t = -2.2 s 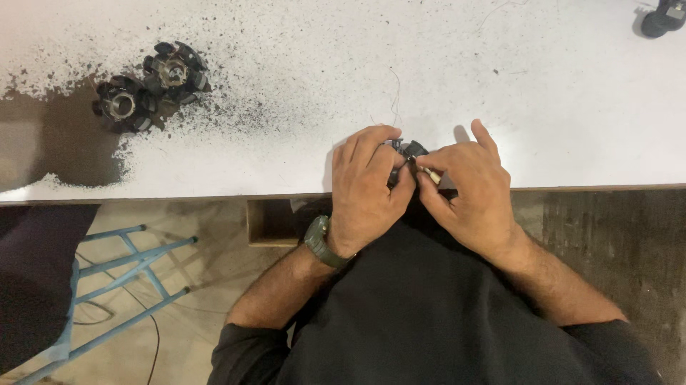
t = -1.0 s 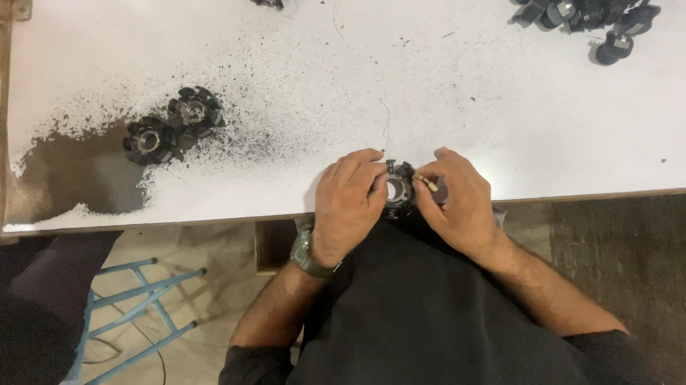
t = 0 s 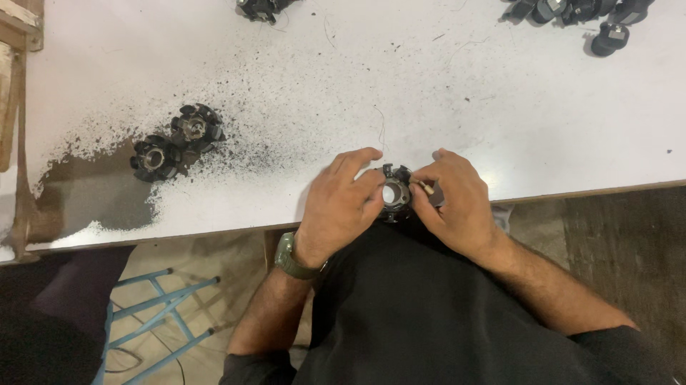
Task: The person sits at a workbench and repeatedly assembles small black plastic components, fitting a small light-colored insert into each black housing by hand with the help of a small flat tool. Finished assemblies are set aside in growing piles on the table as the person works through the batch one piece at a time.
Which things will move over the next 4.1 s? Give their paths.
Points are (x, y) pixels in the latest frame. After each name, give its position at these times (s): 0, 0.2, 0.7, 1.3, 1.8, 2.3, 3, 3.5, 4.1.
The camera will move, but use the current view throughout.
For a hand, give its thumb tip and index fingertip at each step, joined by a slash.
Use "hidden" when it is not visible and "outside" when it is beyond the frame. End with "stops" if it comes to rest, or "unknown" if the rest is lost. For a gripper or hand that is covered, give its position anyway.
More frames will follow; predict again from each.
black stator core with metal hub: (391, 194) (392, 194) (397, 198) (401, 197) (459, 153) (502, 128) stops
black stator core with metal hub: (196, 127) (196, 127) (196, 127) (196, 127) (189, 136) (294, 156) (394, 179) stops
small flat tool with cream handle: (424, 187) (423, 187) (422, 202) (422, 205) (481, 150) (515, 138) (430, 186) (423, 191) (425, 191)
left hand: (380, 190)/(380, 179) (388, 186)/(389, 174) (386, 192)/(385, 179) (386, 198)/(387, 186) (282, 134)/(205, 98) (328, 190)/(277, 107) (405, 186)/(399, 161) (395, 187)/(394, 173) (396, 186)/(393, 176)
right hand: (413, 187)/(417, 178) (413, 188)/(415, 178) (410, 200)/(413, 191) (409, 200)/(410, 192) (468, 150)/(473, 144) (514, 144)/(523, 141) (423, 189)/(426, 178) (419, 192)/(417, 179) (416, 190)/(418, 179)

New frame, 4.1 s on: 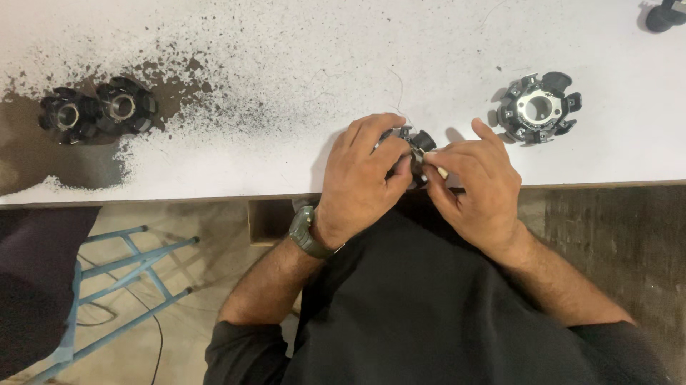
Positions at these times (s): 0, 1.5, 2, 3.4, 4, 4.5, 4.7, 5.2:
black stator core with metal hub: (407, 156) (407, 160) (405, 161) (411, 162) (413, 163) (437, 144) (480, 125) (525, 99)
black stator core with metal hub: (124, 106) (124, 106) (124, 106) (124, 106) (124, 106) (124, 106) (205, 96) (406, 159)
small flat tool with cream handle: (437, 168) (451, 161) (444, 156) (435, 163) (435, 165) (458, 143) (503, 119) (547, 98)
left hand: (406, 160)/(404, 149) (403, 156)/(398, 125) (395, 166)/(403, 155) (399, 153)/(393, 144) (398, 162)/(400, 144) (386, 151)/(377, 133) (251, 87)/(156, 58) (407, 192)/(425, 108)
right hand: (427, 166)/(433, 155) (439, 158)/(445, 150) (434, 152)/(438, 143) (426, 159)/(428, 152) (421, 159)/(426, 150) (447, 136)/(449, 130) (490, 117)/(498, 114) (534, 99)/(546, 91)

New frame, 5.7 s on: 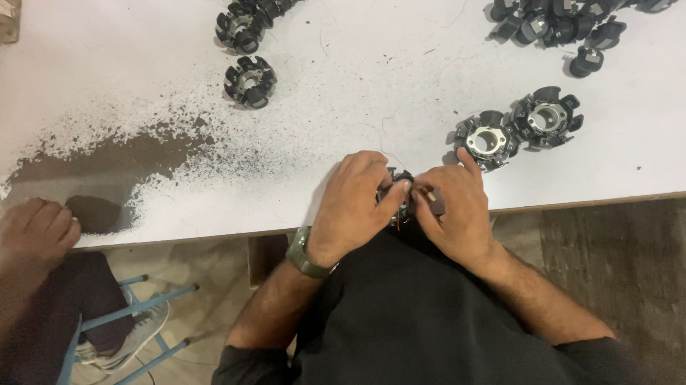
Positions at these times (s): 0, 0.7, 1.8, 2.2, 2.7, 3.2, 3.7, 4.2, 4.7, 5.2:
small flat tool with cream handle: (428, 194) (425, 204) (421, 200) (424, 203) (422, 203) (425, 204) (421, 206) (420, 203) (433, 190) (422, 187)
left hand: (404, 188)/(385, 184) (396, 197)/(392, 185) (397, 197)/(390, 194) (396, 200)/(388, 193) (396, 200)/(393, 190) (400, 196)/(392, 193) (394, 195)/(388, 193) (394, 195)/(388, 193) (376, 186)/(367, 158) (377, 187)/(378, 182)
right hand: (417, 192)/(419, 180) (419, 205)/(422, 192) (415, 202)/(415, 190) (417, 202)/(419, 192) (416, 202)/(416, 194) (419, 203)/(420, 195) (413, 202)/(413, 194) (412, 200)/(415, 193) (422, 192)/(427, 183) (411, 186)/(413, 177)

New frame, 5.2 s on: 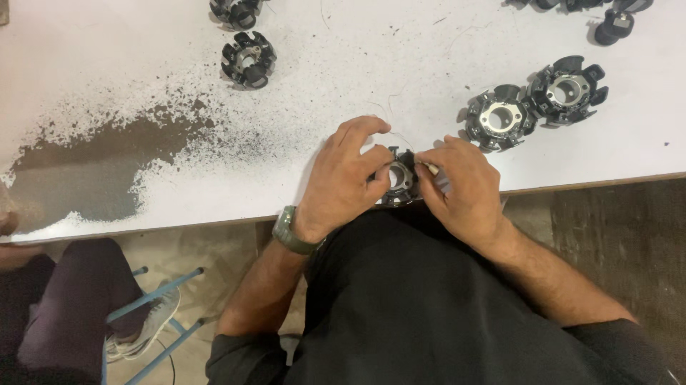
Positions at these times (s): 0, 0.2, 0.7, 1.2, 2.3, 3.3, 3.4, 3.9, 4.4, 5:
black stator core with metal hub: (393, 176) (396, 177) (399, 179) (403, 181) (486, 122) stops
black stator core with metal hub: (248, 59) (248, 59) (248, 59) (248, 59) (336, 113) (380, 162) stops
small flat tool with cream handle: (430, 167) (428, 164) (421, 176) (421, 180) (510, 118) (415, 170) (413, 170) (411, 167) (408, 167) (408, 163)
left hand: (383, 168)/(384, 163) (395, 170)/(396, 160) (390, 165)/(389, 153) (393, 177)/(391, 169) (363, 137)/(326, 56) (381, 169)/(377, 157) (382, 167)/(377, 156) (379, 163)/(375, 153) stops
right hand: (419, 166)/(421, 156) (419, 164)/(421, 154) (414, 178)/(413, 167) (413, 179)/(414, 169) (506, 122)/(516, 117) (406, 170)/(410, 160) (404, 168)/(408, 157) (404, 167)/(404, 154) stops

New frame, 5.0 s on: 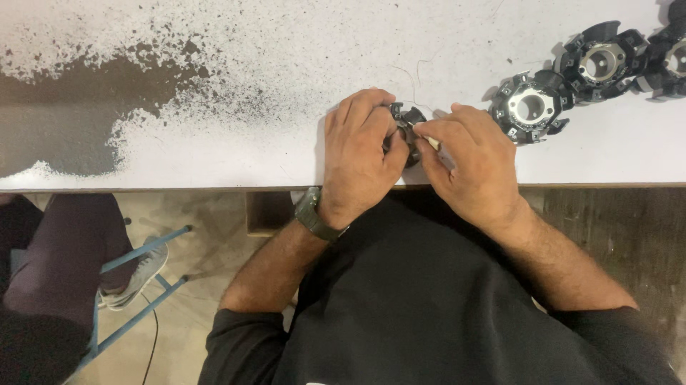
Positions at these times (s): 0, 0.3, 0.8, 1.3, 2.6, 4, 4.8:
black stator core with metal hub: (400, 135) (399, 136) (396, 138) (394, 140) (402, 147) (455, 129) (500, 94)
small flat tool with cream handle: (430, 140) (428, 144) (444, 136) (434, 135) (426, 150) (476, 125) (508, 113)
left hand: (398, 134)/(392, 128) (397, 136)/(393, 125) (389, 131)/(380, 103) (388, 133)/(388, 111) (392, 135)/(389, 125) outside (404, 186)/(397, 80)
right hand: (420, 141)/(423, 128) (418, 143)/(418, 132) (430, 133)/(436, 123) (422, 133)/(427, 126) (412, 149)/(417, 139) (466, 125)/(472, 117) (500, 117)/(514, 108)

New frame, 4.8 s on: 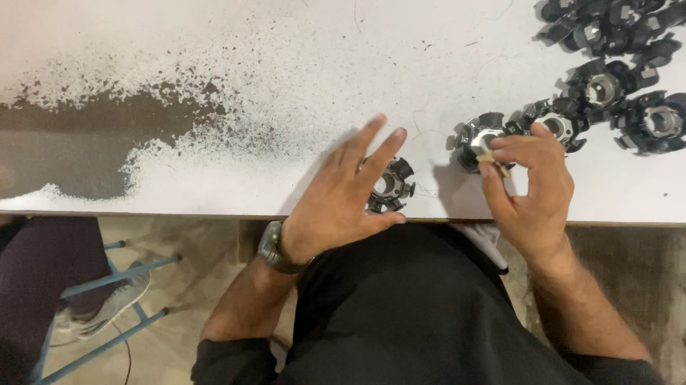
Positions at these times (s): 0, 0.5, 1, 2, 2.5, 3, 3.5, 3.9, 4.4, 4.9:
black stator core with metal hub: (485, 142) (489, 144) (489, 144) (489, 144) (489, 144) (489, 144) (489, 144) (489, 144) (489, 144) (534, 127)
black stator core with metal hub: (386, 184) (385, 183) (389, 185) (392, 185) (394, 185) (393, 189) (391, 190) (395, 189) (401, 193) (481, 138)
small flat tool with cream handle: (492, 158) (417, 194) (418, 195) (419, 195) (428, 188) (423, 179) (414, 190) (413, 193) (483, 189) hidden
left hand: (401, 220)/(398, 127) (387, 189)/(386, 171) (388, 192)/(384, 176) (390, 187)/(385, 182) (390, 181)/(381, 159) (391, 189)/(394, 177) (382, 180)/(380, 169) (378, 186)/(381, 166) (423, 214)/(393, 151) (491, 179)/(508, 109)
right hand: (485, 161)/(497, 154) (410, 197)/(413, 183) (410, 195)/(411, 183) (413, 195)/(415, 185) (418, 185)/(421, 176) (413, 180)/(417, 170) (405, 188)/(407, 178) (404, 188)/(406, 180) (476, 191)/(489, 185) (517, 164)/(537, 137)

